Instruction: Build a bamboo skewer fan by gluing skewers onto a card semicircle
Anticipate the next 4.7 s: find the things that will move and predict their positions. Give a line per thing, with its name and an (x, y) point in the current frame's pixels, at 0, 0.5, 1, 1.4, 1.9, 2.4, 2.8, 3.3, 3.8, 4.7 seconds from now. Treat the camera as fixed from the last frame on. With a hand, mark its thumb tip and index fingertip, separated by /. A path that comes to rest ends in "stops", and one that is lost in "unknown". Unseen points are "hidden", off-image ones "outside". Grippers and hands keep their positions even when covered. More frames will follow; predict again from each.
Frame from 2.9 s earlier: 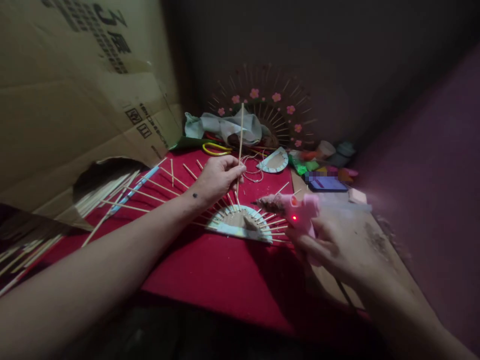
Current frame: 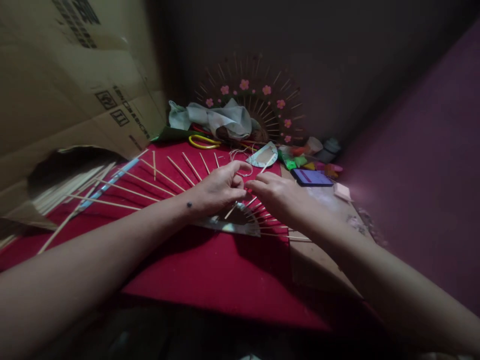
left hand: (248, 195)/(254, 174) (240, 199)/(242, 202) (237, 200)/(237, 204) (239, 201)/(238, 204) (241, 202)/(240, 204) (239, 201)/(239, 207) stops
right hand: (258, 189)/(248, 190) (265, 184)/(261, 189) (259, 188)/(258, 193) (258, 190)/(256, 194) (256, 189)/(254, 193) (255, 191)/(253, 193) (254, 190)/(253, 193) (256, 191)/(254, 197) (246, 205)/(241, 206) (256, 197)/(245, 199)

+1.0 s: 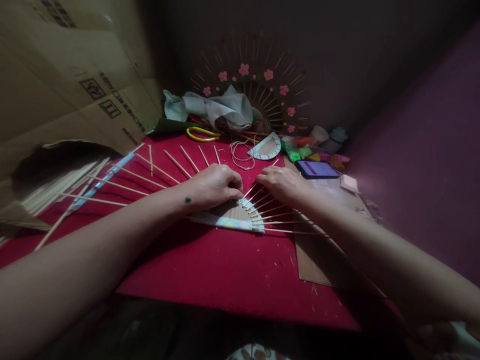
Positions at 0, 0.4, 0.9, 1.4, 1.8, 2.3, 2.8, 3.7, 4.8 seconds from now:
left hand: (240, 195)/(240, 199) (241, 195)/(241, 198) (243, 197)/(242, 198) (241, 196)/(242, 202) (242, 196)/(242, 200) (241, 196)/(240, 200) (241, 194)/(236, 200) (240, 192)/(240, 201) (206, 127)/(207, 135)
right hand: (262, 182)/(260, 186) (261, 183)/(259, 188) (258, 183)/(257, 187) (258, 184)/(256, 186) (257, 184)/(255, 187) (259, 185)/(257, 191) (249, 200)/(243, 200) (260, 191)/(248, 194) (283, 197)/(269, 200)

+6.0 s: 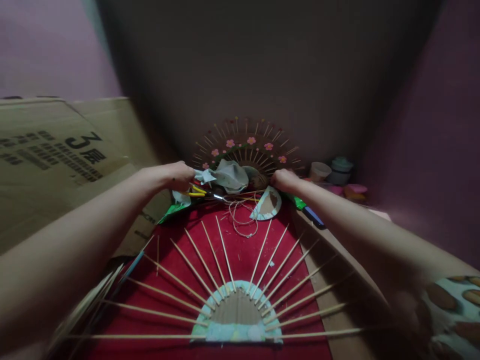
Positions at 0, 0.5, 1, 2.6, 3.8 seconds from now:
red and yellow handled scissors: (203, 192) (173, 188) (153, 179) (186, 194) (227, 323)
long bamboo skewer: (251, 193) (254, 182) (267, 168) hidden (321, 256)
left hand: (189, 187)/(192, 190) (152, 177)/(159, 177) (129, 168)/(137, 170) (176, 223)/(166, 219) outside/(221, 356)
right hand: (270, 187)/(270, 182) (276, 173)/(273, 175) (289, 156)/(285, 157) unknown

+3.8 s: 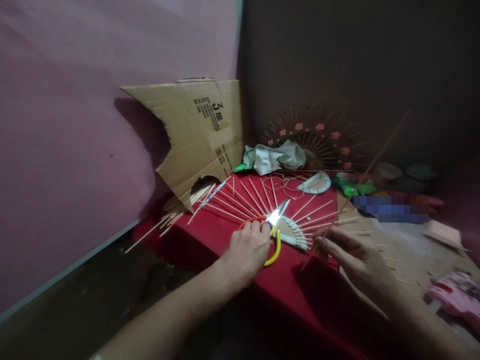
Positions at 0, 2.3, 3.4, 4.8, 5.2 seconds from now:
long bamboo skewer: (356, 190) (358, 181) (305, 195) (334, 206) (338, 192)
short bamboo skewer: hidden hidden (331, 191) (324, 139) (338, 137)
left hand: (271, 242)/(265, 238) (282, 233)/(280, 239) (325, 175)/(333, 167) (342, 136)/(329, 161) (356, 139)/(346, 156)
right hand: (318, 239)/(316, 248) (320, 239)/(315, 241) (304, 245)/(302, 255) (318, 176)/(309, 191) (328, 171)/(314, 188)

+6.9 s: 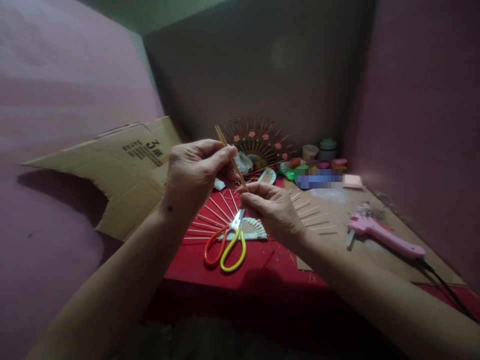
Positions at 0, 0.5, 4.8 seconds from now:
red and yellow handled scissors: (231, 236) (231, 236) (232, 222)
long bamboo skewer: (248, 195) (250, 197) (258, 201)
left hand: (238, 148)/(239, 159) (240, 149)/(241, 162) (227, 226)/(238, 212)
right hand: (241, 192)/(239, 192) (244, 192)/(244, 195) (252, 197)/(256, 205)

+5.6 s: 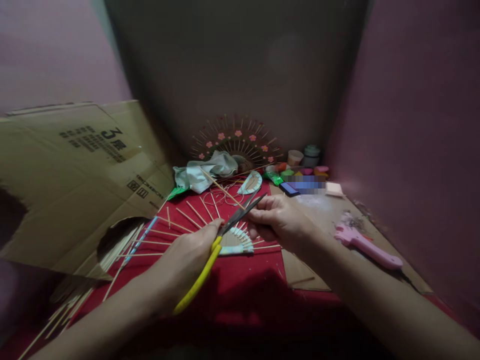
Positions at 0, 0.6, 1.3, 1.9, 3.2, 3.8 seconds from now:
red and yellow handled scissors: (218, 239) (213, 246) (210, 253) (215, 245) (228, 274) (228, 274)
long bamboo skewer: (253, 216) (253, 221) (254, 227) (261, 225) (260, 242) (262, 250)
left hand: (210, 251)/(225, 229) (210, 258)/(218, 245) (202, 267)/(215, 253) (209, 255)/(218, 247) (240, 224)/(241, 221) (239, 225)/(237, 223)
right hand: (242, 211)/(248, 220) (242, 218)/(249, 223) (245, 221)/(250, 226) (246, 220)/(257, 222) (247, 234)/(245, 240) (245, 237)/(243, 239)

